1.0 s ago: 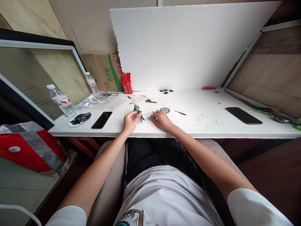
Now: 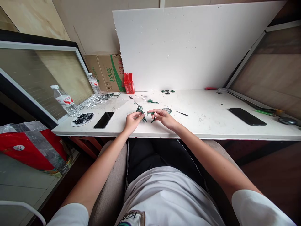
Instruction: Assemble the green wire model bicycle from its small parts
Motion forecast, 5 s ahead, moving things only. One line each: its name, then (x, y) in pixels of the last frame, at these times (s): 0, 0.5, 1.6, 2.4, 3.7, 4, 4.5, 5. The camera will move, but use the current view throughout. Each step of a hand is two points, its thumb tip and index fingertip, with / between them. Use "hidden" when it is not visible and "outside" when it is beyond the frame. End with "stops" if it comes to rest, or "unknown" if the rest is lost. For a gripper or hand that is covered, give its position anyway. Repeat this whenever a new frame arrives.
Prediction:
small green chain guard piece: (153, 117) (153, 117) (152, 119) (153, 122) stops
right hand: (153, 113)/(148, 114) (153, 113)/(149, 113) (152, 115)/(148, 113) (151, 117)/(148, 115) (145, 121)/(151, 117) (144, 121)/(148, 123) stops

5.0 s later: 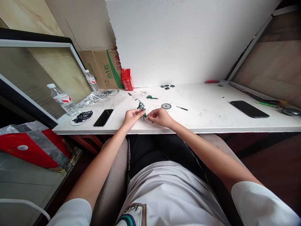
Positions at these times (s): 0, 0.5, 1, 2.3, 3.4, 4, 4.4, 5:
small green chain guard piece: (152, 120) (152, 119) (150, 120) hidden hidden hidden (148, 118) (145, 118)
right hand: (145, 119)/(147, 119) (144, 112)/(148, 117) (145, 110)/(147, 115) (146, 112)/(148, 115) (144, 112)/(147, 115) (145, 111)/(147, 116) (145, 110)/(147, 119) (148, 113)/(145, 113)

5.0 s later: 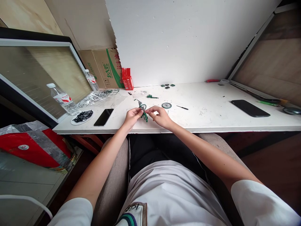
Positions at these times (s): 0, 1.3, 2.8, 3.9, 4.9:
green model bicycle: (143, 109) (143, 110) (145, 111) (146, 109) (149, 109)
right hand: (148, 112)/(145, 113) (148, 114)/(145, 114) (151, 113)/(148, 112) (151, 113)/(146, 113) (152, 114)/(151, 115)

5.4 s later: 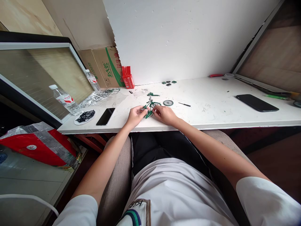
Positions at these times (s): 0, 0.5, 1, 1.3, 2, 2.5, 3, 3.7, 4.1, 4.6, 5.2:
green model bicycle: (150, 107) (150, 106) (150, 105) (151, 106) (150, 104) (146, 103) (144, 104) (142, 104) (139, 102) (134, 101) (138, 101)
small green chain guard piece: (149, 114) (148, 113) (148, 113) (149, 114) (148, 113) (145, 111) (144, 111) (143, 110) (140, 108) (135, 107) (140, 108)
small black screwdriver: (185, 104) (185, 104) (185, 104) (185, 104) (185, 104) (185, 104) (185, 104) (185, 104) (185, 104) (182, 102) (179, 99)
left hand: (149, 109)/(149, 108) (148, 109)/(148, 108) (149, 108)/(148, 107) (149, 108)/(149, 108) (148, 107)/(148, 107) (145, 106)/(144, 106) (142, 105)/(143, 106) (135, 102)/(137, 105) (132, 100)/(135, 103) (126, 98)/(129, 102) (128, 98)/(134, 103)
right hand: (154, 112)/(154, 112) (155, 111)/(155, 113) (155, 110)/(154, 112) (153, 110)/(153, 112) (155, 103)/(154, 109) (171, 101)/(170, 102) (169, 101)/(167, 102) (179, 102)/(178, 100) unknown

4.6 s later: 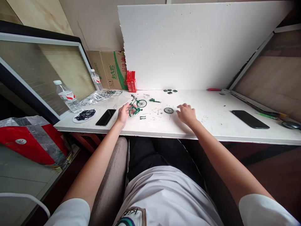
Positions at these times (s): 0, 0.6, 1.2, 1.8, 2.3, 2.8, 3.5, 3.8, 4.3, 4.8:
green model bicycle: (136, 105) (141, 106) (147, 110) (150, 113) stops
small black screwdriver: (183, 111) (180, 108) (159, 113) (157, 116) (159, 117) stops
left hand: (129, 102)/(131, 105) (132, 102)/(136, 107) (149, 115)/(147, 112) (152, 118)/(151, 115) (151, 118)/(152, 116) stops
right hand: (177, 111)/(176, 108) (183, 108)/(182, 109) (161, 114)/(160, 113) (158, 117)/(157, 116) (158, 117)/(157, 117) (158, 117)/(157, 117) (158, 118)/(157, 119) stops

